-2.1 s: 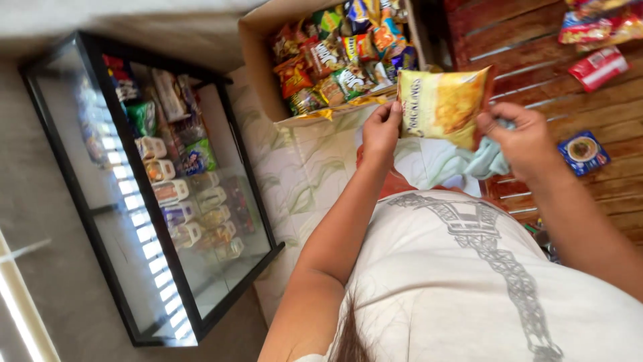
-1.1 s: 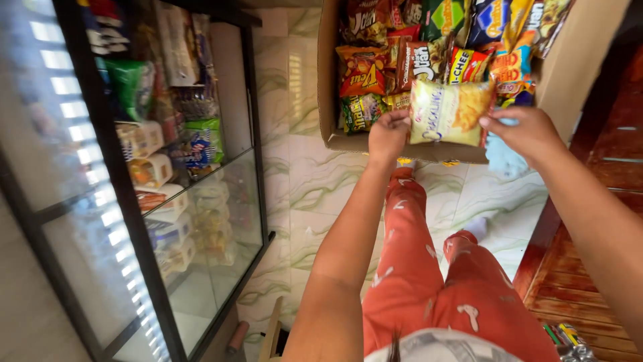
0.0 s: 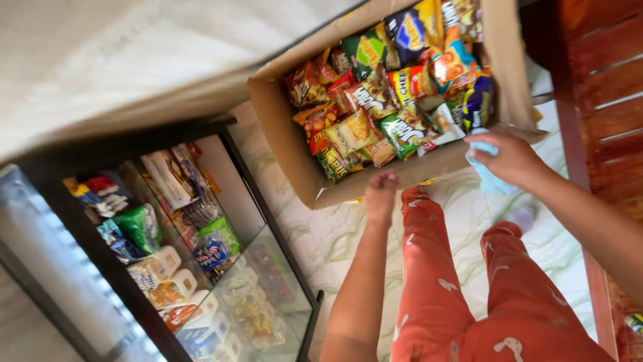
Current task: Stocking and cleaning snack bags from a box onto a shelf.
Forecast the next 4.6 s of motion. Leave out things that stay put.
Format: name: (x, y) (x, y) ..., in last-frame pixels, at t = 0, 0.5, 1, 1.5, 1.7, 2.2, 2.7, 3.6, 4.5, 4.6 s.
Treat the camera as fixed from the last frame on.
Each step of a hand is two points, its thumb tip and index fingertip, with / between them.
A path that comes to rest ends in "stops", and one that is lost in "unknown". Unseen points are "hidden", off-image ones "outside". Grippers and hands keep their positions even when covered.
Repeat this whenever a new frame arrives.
light blue cloth: (488, 169) (624, 282) outside outside outside outside outside outside outside outside
left hand: (393, 179)/(394, 173) (542, 227)/(541, 220) (595, 244)/(594, 239) outside outside outside outside outside outside outside
right hand: (468, 155)/(464, 141) (610, 251)/(606, 233) outside outside outside outside outside outside outside outside

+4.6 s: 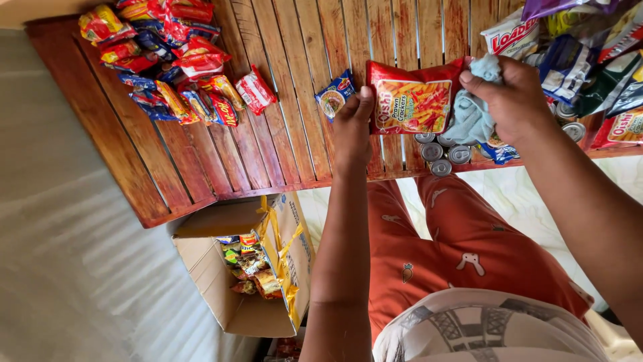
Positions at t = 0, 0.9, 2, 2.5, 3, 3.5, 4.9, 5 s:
light blue cloth: (472, 109) (448, 146) (438, 146) (443, 143) (431, 96) (370, 74) (386, 74) (386, 75)
red Oishi prawn crackers bag: (414, 100) (388, 115) (406, 97) (399, 96) (378, 94) (383, 115) (361, 101) (362, 103)
left hand: (364, 90)/(375, 92) (329, 113)/(348, 117) (378, 113)/(368, 99) (380, 115)/(377, 102) (397, 122)/(370, 98) (410, 139)/(384, 98) (335, 122)/(351, 104) (334, 123)/(354, 97)
right hand: (464, 80)/(468, 73) (433, 132)/(435, 127) (435, 119)/(435, 111) (429, 122)/(428, 116) (439, 75)/(437, 52) (380, 93)/(372, 57) (391, 89)/(395, 56) (391, 95)/(397, 59)

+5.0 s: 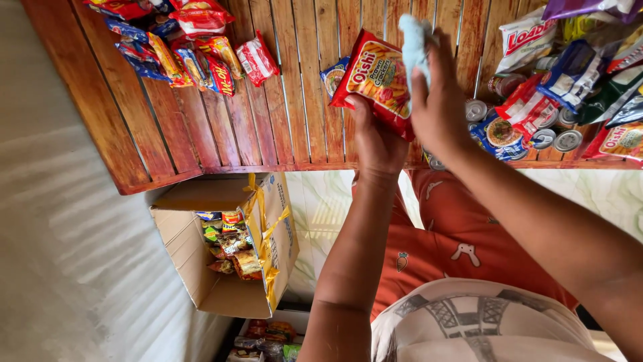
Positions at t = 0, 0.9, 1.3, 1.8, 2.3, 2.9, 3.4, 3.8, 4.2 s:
light blue cloth: (415, 50) (432, 44) (385, 66) (385, 84) (423, 92) (409, 91) (400, 145) (393, 95) (429, 107)
red Oishi prawn crackers bag: (379, 80) (385, 78) (368, 100) (405, 108) (410, 145) (391, 125) (386, 103) (402, 97) (393, 125)
left hand: (351, 96)/(373, 72) (354, 92)/(371, 71) (374, 97)/(386, 78) (416, 138)/(407, 106) (412, 156)/(404, 116) (382, 115)/(386, 97) (332, 98)/(360, 74) (335, 100)/(371, 77) (335, 113)/(378, 98)
right hand: (416, 72)/(429, 33) (431, 47)/(436, 20) (382, 105)/(374, 71) (386, 123)/(369, 105) (419, 88)/(419, 85) (413, 101)/(413, 76) (411, 164)/(399, 147) (370, 151)/(366, 129) (424, 93)/(423, 102)

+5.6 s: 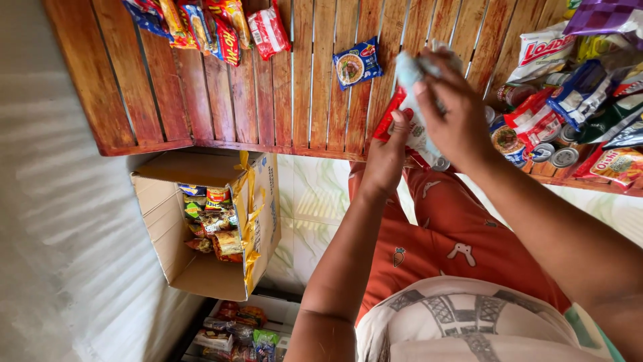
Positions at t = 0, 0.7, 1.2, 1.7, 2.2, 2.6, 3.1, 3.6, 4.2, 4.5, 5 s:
light blue cloth: (420, 78) (432, 81) (430, 103) (459, 104) (501, 64) (480, 115) (482, 111) (438, 173) (321, 288) (328, 296) (269, 281)
red Oishi prawn crackers bag: (404, 119) (386, 91) (400, 93) (401, 102) (437, 107) (417, 95) (419, 105) (372, 156) (277, 255) (232, 287) (218, 285)
left hand: (397, 113)/(414, 109) (363, 95)/(402, 86) (359, 96)/(398, 82) (362, 89)/(379, 82) (395, 108)/(389, 110) (373, 101)/(370, 101) (370, 109)/(373, 111) (308, 142)/(325, 146) (241, 248)/(247, 226) (207, 284)/(205, 270) (200, 287)/(208, 274)
right hand: (417, 88)/(416, 66) (408, 111)/(408, 87) (420, 115)/(434, 82) (447, 91)/(458, 75) (497, 63)/(507, 57) (490, 82)/(478, 83) (460, 92)/(466, 78) (414, 161)/(431, 160) (325, 299)/(297, 310) (302, 277)/(306, 262) (244, 268)/(240, 258)

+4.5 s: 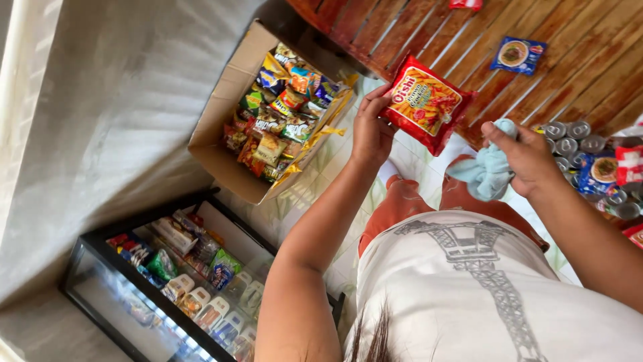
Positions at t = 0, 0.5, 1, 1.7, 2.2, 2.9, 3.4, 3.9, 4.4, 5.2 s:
light blue cloth: (486, 166) (442, 125) (409, 73) (304, 99) (303, 102) (318, 113) (324, 113) (393, 126) (495, 125) (580, 71)
red Oishi prawn crackers bag: (425, 103) (395, 103) (365, 86) (284, 113) (287, 95) (298, 92) stops
left hand: (384, 97)/(386, 86) (354, 105)/(358, 104) (336, 107)/(346, 107) (277, 130)/(281, 128) (276, 103)/(277, 101) (286, 103)/(283, 93) (297, 127)/(300, 124) (372, 110)/(375, 107) (448, 96)/(449, 97) (571, 74)/(574, 58)
right hand: (486, 132)/(485, 128) (432, 101)/(434, 90) (391, 58)/(392, 54) (306, 98)/(306, 95) (303, 90)/(304, 86) (317, 102)/(320, 101) (324, 105)/(327, 104) (395, 112)/(395, 112) (492, 112)/(490, 113) (632, 104)/outside

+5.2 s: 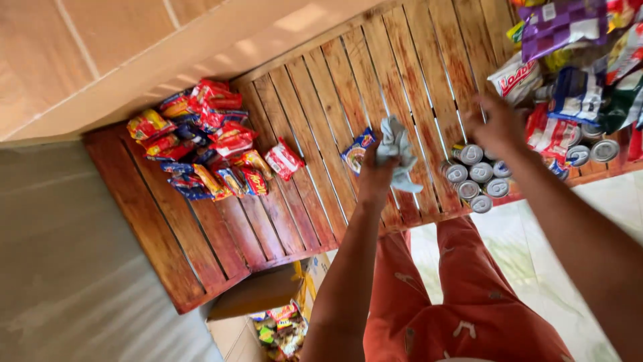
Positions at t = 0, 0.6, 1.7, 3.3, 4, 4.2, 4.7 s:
light blue cloth: (398, 153) (427, 96) (382, 150) (379, 126) stops
purple checkered snack bag: (563, 27) (490, 34) (385, 130) stops
white Loaded snack bag: (515, 78) (515, 78) (422, 105) (379, 83) stops
green PeeWee snack bag: hidden hidden hidden (427, 94) (442, 102) (416, 120) (366, 150)
navy and white snack bag: hidden hidden hidden hidden (522, 11) (476, 67) (461, 103)
yellow-green snack bag: hidden hidden hidden hidden (500, 59) (461, 103) (429, 155)
left hand: (396, 158)/(384, 140) (418, 108)/(411, 93) (393, 131)/(359, 140) (432, 98)/(415, 91) (434, 102)/(436, 98) (404, 111)/(420, 105) (368, 139)/(351, 150)
right hand: (465, 113)/(474, 96) (487, 65)/(489, 28) (426, 103)/(427, 88) unknown

